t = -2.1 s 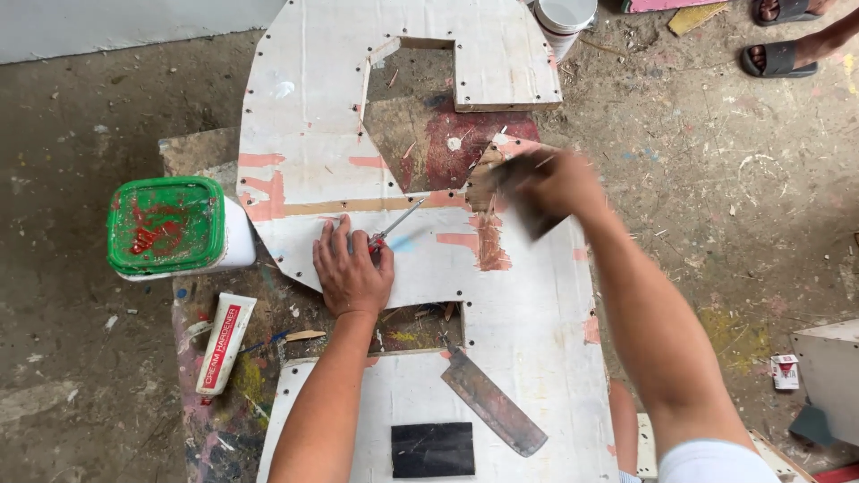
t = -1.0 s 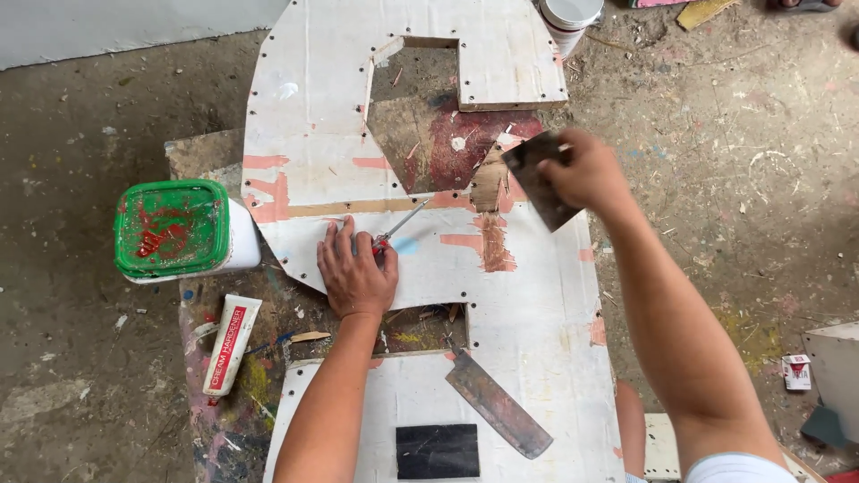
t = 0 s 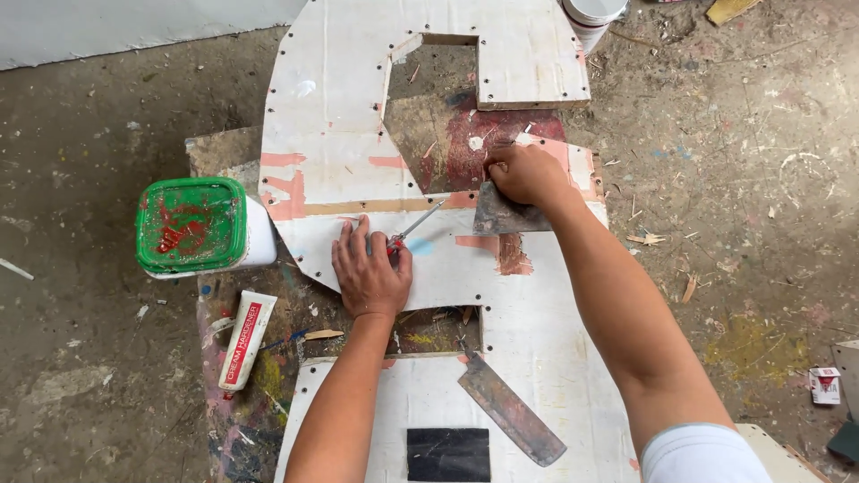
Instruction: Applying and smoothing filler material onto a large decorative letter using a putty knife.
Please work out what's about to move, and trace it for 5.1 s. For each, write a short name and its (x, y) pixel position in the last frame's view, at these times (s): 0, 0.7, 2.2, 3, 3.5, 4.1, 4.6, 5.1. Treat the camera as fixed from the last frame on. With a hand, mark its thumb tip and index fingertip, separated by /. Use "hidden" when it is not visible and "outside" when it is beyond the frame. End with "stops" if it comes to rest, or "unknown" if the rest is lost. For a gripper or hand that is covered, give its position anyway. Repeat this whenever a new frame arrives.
square metal putty scraper: (510, 211) outside outside outside outside outside outside outside
red-handled screwdriver: (412, 228) (403, 228) (183, 467) outside outside outside outside (189, 481)
long rectangular metal blade: (511, 409) (511, 409) (526, 444) (309, 451) (257, 482) outside (233, 471) (227, 454)
black rectangular spreader: (448, 455) (448, 455) (241, 427) (230, 424) (230, 424) (230, 424) (230, 424) hidden
left hand: (399, 249)/(384, 247) (394, 245)/(378, 240) outside outside outside outside outside outside
right hand: (492, 168)/(485, 164) (663, 472)/(654, 460) (533, 475)/outside outside outside (290, 450)/(291, 447) (467, 447)/(463, 420) (647, 450)/(656, 441)

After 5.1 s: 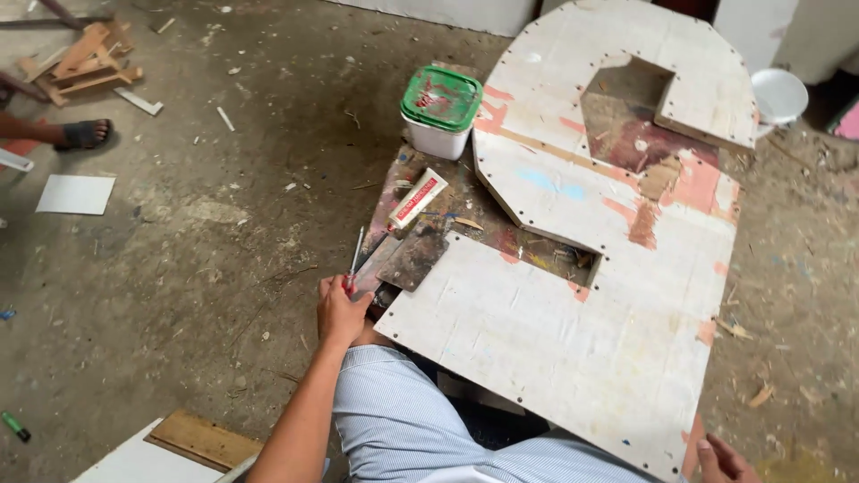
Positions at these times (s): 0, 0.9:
red-handled screwdriver: (354, 262) (401, 251)
left hand: (370, 293)/(354, 294) (409, 274)/(390, 276)
right hand: (701, 432)/(707, 437) (706, 389)/(744, 373)

